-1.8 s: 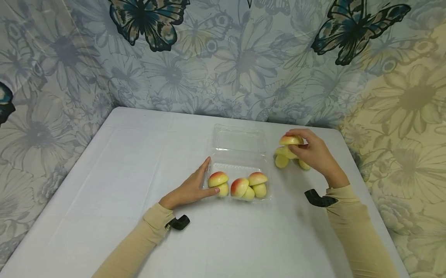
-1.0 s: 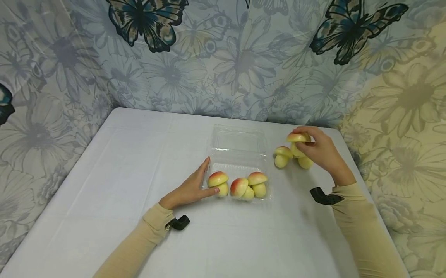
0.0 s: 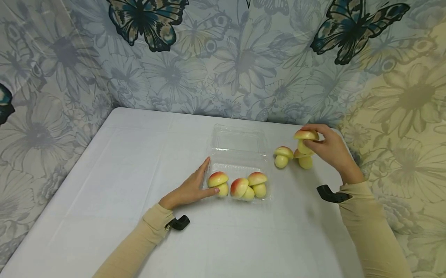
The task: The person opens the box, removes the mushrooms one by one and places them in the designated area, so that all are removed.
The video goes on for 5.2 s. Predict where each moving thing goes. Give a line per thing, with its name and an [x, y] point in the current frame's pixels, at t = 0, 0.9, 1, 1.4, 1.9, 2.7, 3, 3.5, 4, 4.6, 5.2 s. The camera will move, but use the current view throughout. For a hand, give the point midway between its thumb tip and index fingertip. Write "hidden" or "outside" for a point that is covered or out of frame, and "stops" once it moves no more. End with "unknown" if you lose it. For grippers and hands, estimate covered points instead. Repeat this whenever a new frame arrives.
yellow toy mushroom with red-tinted cap: [306, 140] [315, 137] [316, 137] [320, 137] [324, 137] [328, 142] [328, 144] [328, 149] [327, 153] [325, 156] [323, 158]
right hand: [310, 134] [318, 131] [320, 131] [322, 130] [327, 130] [331, 135] [332, 138] [331, 143] [330, 146] [330, 148] [327, 151]

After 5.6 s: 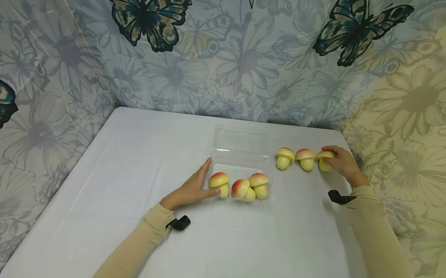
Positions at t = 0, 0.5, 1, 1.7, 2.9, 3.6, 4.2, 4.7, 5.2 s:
right hand: [329, 154] [328, 155] [332, 151] [334, 138] [312, 142] [306, 150] [298, 150] [289, 154] [283, 157]

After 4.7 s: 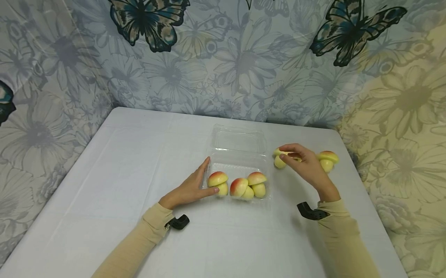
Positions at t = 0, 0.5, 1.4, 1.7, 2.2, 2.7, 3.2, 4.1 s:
right hand: [287, 153] [281, 156] [272, 161] [268, 165] [262, 169] [261, 172] [261, 172] [257, 181]

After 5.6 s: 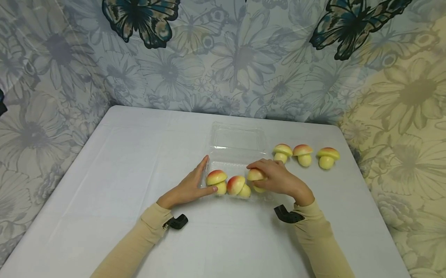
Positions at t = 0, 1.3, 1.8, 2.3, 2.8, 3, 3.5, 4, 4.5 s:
yellow toy mushroom with red-tinted cap: [257, 179] [261, 173] [267, 171] [273, 169] [277, 170] [279, 171] [280, 173] [281, 175] [282, 177]
right hand: [257, 176] [261, 170] [267, 167] [273, 165] [279, 166] [280, 166] [281, 168] [282, 171] [282, 172]

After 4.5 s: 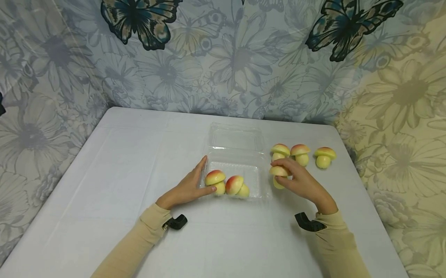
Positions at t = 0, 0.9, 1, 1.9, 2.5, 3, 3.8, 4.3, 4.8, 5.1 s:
right hand: [280, 172] [281, 175] [281, 176] [281, 178] [280, 176] [281, 176] [281, 175] [282, 172] [281, 166] [280, 162]

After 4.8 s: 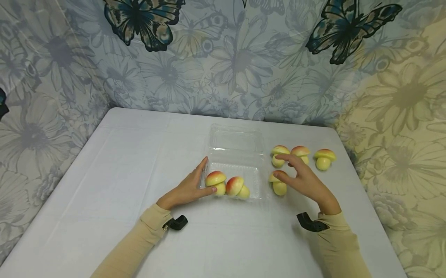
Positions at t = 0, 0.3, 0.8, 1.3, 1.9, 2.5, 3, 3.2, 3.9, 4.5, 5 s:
right hand: [282, 167] [280, 163] [276, 161] [270, 160] [263, 162] [256, 165] [252, 169] [250, 171] [243, 178] [241, 183] [240, 186]

